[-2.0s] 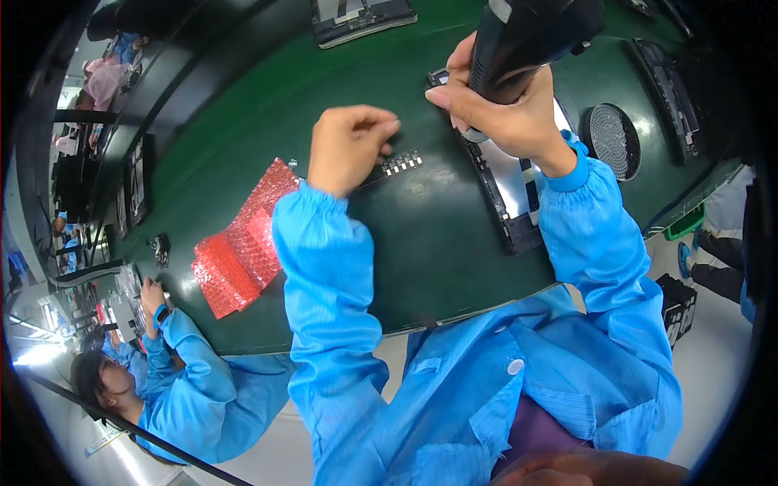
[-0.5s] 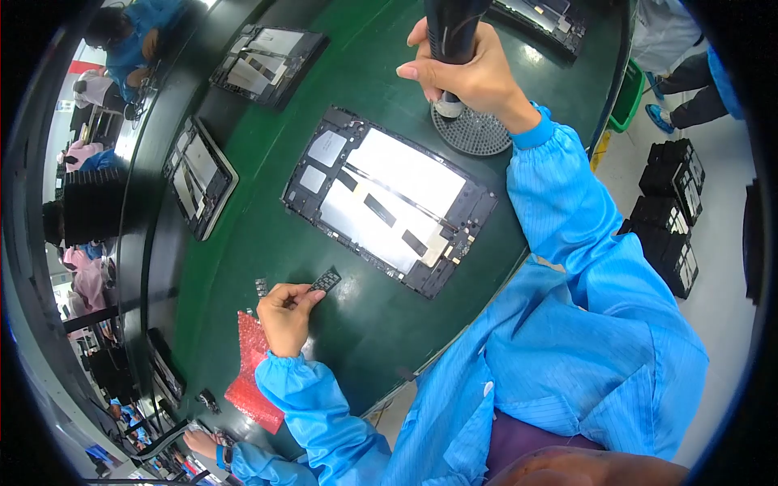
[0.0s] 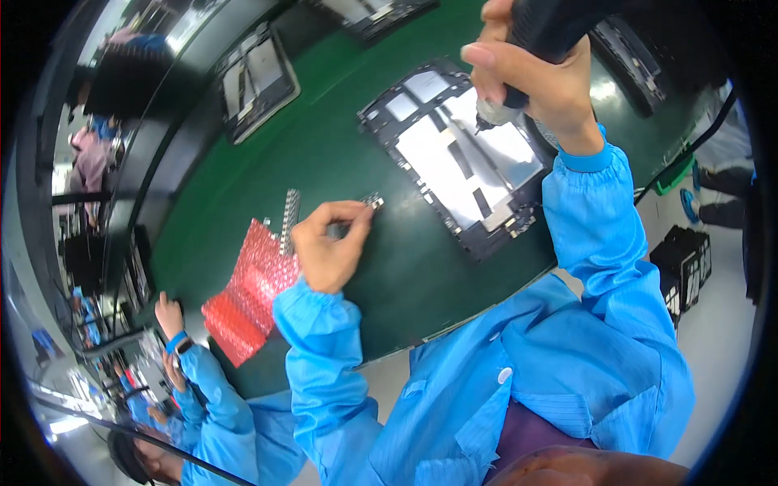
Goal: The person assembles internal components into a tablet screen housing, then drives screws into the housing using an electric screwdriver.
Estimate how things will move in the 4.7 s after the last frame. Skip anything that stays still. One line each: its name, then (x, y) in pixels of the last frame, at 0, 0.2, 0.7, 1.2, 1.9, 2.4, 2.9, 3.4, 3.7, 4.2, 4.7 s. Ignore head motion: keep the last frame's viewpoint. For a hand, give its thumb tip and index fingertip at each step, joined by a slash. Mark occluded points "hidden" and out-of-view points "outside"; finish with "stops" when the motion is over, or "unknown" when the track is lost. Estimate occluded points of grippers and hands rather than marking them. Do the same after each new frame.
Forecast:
black electric screwdriver: (541, 36) (413, 55) (373, 69) (370, 72) (556, 46) (488, 103) (456, 102) (580, 12) (615, 54) (610, 42) (610, 41)
black tablet screen housing: (456, 158) (456, 158) (456, 158) (456, 158) (472, 126) (441, 14) (332, 39) stops
black tablet screen housing: (371, 12) (371, 12) (371, 12) (371, 12) (371, 12) (371, 12) (295, 46) (299, 78) (429, 164) (442, 148) (445, 159)
left hand: (370, 213)/(360, 212) (383, 192)/(378, 188) (374, 187)/(372, 175) (372, 195)/(375, 179) (444, 225)/(457, 192) (443, 65)/(436, 42) (314, 72)/(305, 58) (276, 112)/(273, 81) (462, 257)/(479, 214) (515, 219)/(528, 211) (515, 227)/(523, 216)
right hand: (473, 47)/(493, 1) (362, 108)/(366, 64) (325, 115)/(336, 83) (328, 135)/(331, 101) (481, 74)/(492, 25) (448, 189)/(439, 138) (444, 164)/(443, 122) (539, 68)/(536, 37) (572, 40)/(583, 33) (568, 41)/(579, 33) (567, 45)/(579, 38)

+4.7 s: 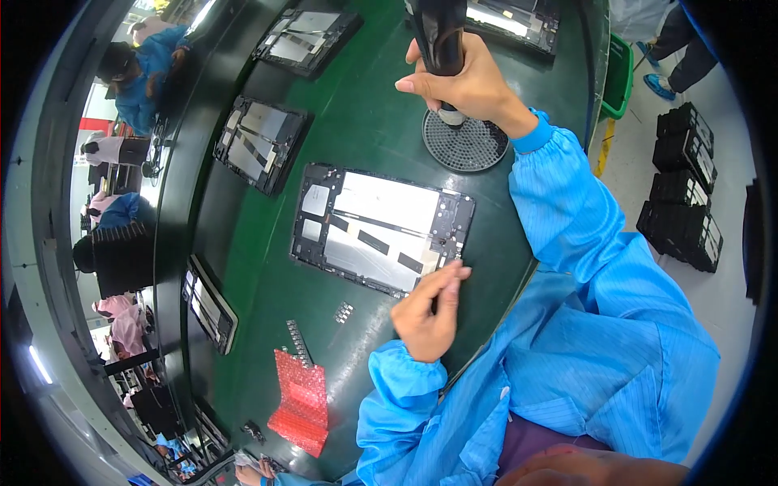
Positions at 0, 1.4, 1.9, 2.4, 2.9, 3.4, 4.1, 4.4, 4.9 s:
black electric screwdriver: (441, 39) (252, 275) (267, 255) (271, 248) (267, 260) (422, 49) (428, 53) (425, 56) (318, 162)
short strip of metal clips: (344, 312) hidden hidden hidden (318, 320) (325, 316) (322, 312) (309, 307) (309, 307)
left hand: (459, 279)/(461, 266) (338, 260)/(337, 262) (340, 262)/(338, 264) (338, 264)/(339, 262) (329, 314)/(313, 302) (336, 316)/(322, 316) (325, 311)/(316, 316) (323, 286)/(318, 281) (361, 255)/(347, 243)
right hand: (402, 87)/(413, 64) (246, 298)/(218, 260) (262, 300)/(253, 267) (268, 294)/(256, 269) (267, 309)/(258, 283) (390, 82)/(396, 46) (390, 96)/(394, 71) (387, 100)/(391, 72) (299, 208)/(286, 156)

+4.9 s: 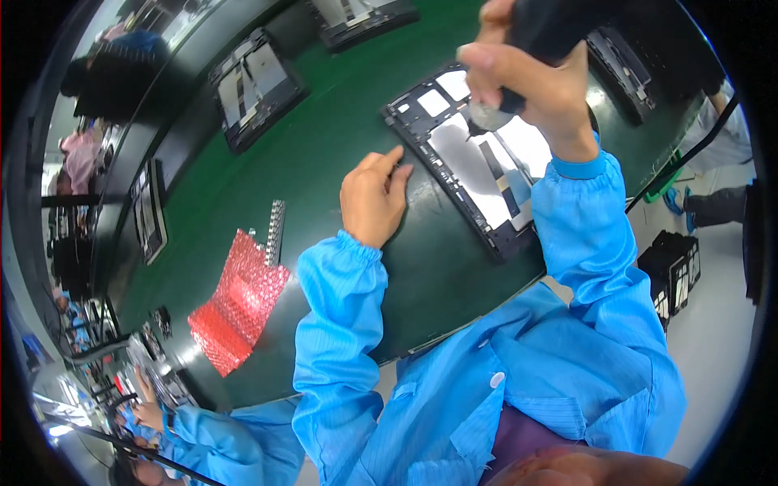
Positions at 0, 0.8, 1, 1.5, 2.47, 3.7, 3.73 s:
black electric screwdriver: (541, 43) (427, 59) (425, 66) (506, 41) (684, 74) (610, 52) (610, 52)
black tablet screen housing: (365, 17) (365, 17) (365, 17) (365, 17) (300, 31) (520, 144) (522, 142)
left hand: (401, 171)/(394, 151) (352, 155)/(351, 136) (347, 160)/(348, 147) (467, 226)/(465, 196) (344, 62)/(343, 54) (515, 249)/(520, 203) (517, 245)/(523, 203)
right hand: (478, 62)/(505, 16) (366, 118)/(374, 82) (361, 139)/(368, 103) (425, 34)/outside (649, 45)/(660, 14) (571, 48)/(582, 38) (571, 47)/(582, 38)

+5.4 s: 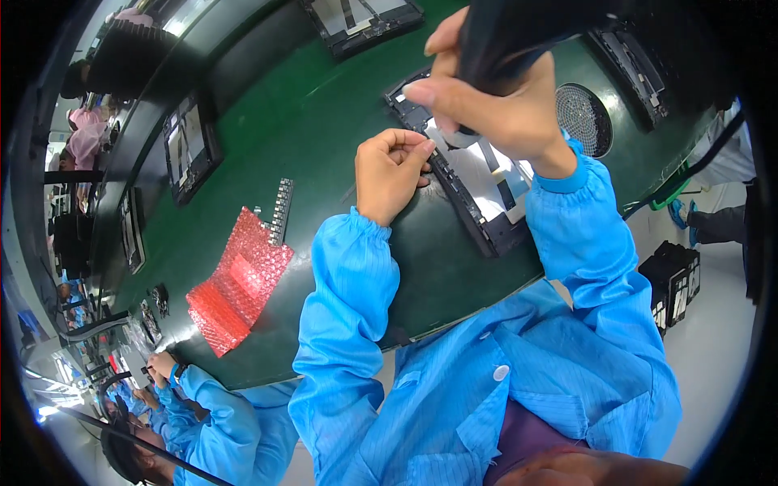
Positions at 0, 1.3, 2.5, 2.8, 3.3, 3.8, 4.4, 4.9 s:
black electric screwdriver: (504, 55) (506, 55) (603, 55) (604, 55) (615, 57) (470, 28) (431, 48) (433, 47)
short strip of metal clips: hidden (374, 148) (377, 165) (388, 160) (355, 147) stops
left hand: (430, 144)/(425, 143) (371, 158)/(348, 147) (355, 163)/(346, 163) (384, 170)/(377, 162) (371, 146)/(367, 138) (349, 136)/(345, 127) stops
right hand: (430, 139)/(476, 74) (406, 110)/(417, 66) (558, 53)/(573, 42) (559, 53)/(573, 44) (566, 50)/(578, 41) (413, 78)/(435, 32) (366, 94)/(377, 58) (370, 92)/(380, 57)

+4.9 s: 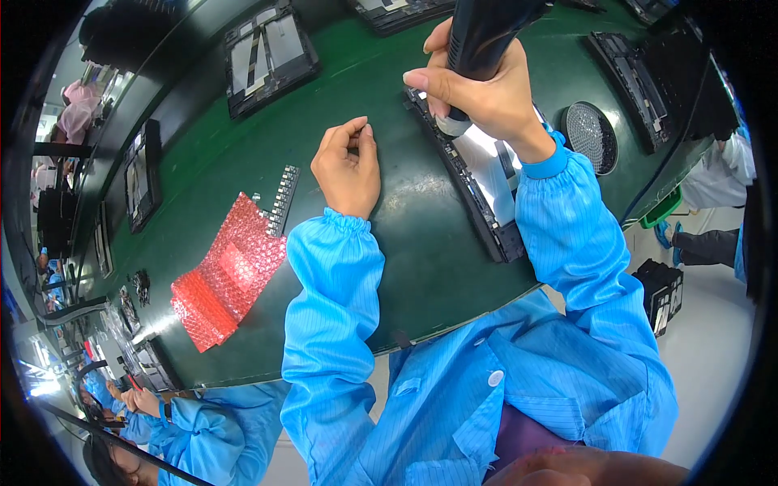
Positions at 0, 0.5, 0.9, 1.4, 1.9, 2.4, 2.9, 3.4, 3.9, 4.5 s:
black electric screwdriver: (483, 49) (483, 50) (618, 51) (534, 122) (518, 114) (646, 80) (629, 83) (627, 77) (641, 101) (603, 85)
black tablet screen housing: (480, 170) (480, 170) (493, 140) (530, 17) outside stops
black tablet screen housing: (401, 10) (401, 10) (401, 10) (401, 10) (339, 8) (328, 21) (469, 165) (477, 161) (478, 168) (478, 168)
left hand: (367, 128)/(363, 120) (366, 151)/(377, 139) (491, 255)/(500, 217) (491, 70)/(482, 52) (336, 48)/(335, 41) (283, 53)/(283, 22) (494, 267)/(505, 238) (512, 269)/(530, 263) (434, 187)/(429, 180) (431, 148)/(427, 148)
right hand: (413, 81)/(428, 49) (404, 92)/(426, 75) (549, 50)/(559, 19) (571, 164)/(472, 141) (549, 129)/(476, 115) (672, 95)/(603, 60) (665, 92)/(608, 51) (656, 85)/(603, 58) (680, 125)/(666, 92) (696, 99)/(531, 30)

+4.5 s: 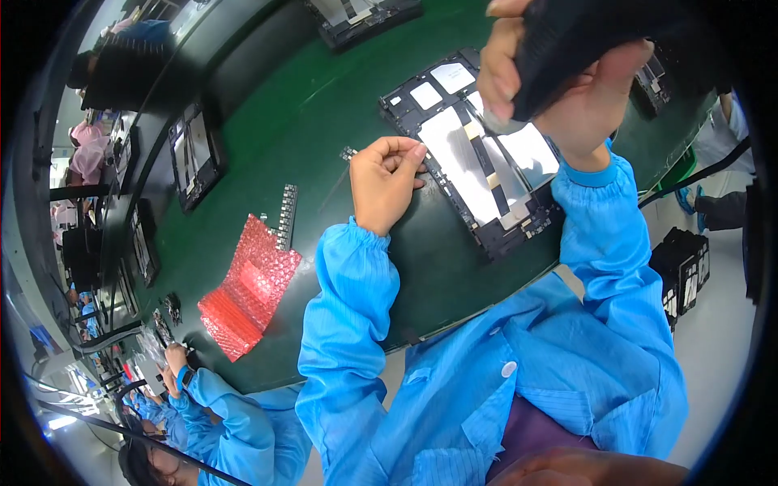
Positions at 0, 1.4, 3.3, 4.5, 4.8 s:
black electric screwdriver: (559, 55) (420, 75) (630, 51) (457, 57) (449, 71)
left hand: (422, 146)/(419, 146) (337, 159)/(327, 154) (427, 178)/(424, 169) (410, 145)/(410, 138) (403, 153)/(409, 144)
right hand: (670, 45)/(477, 13) (459, 78)/(367, 89) (692, 72)/(603, 7) (524, 29)/(403, 43) (490, 74)/(395, 81)

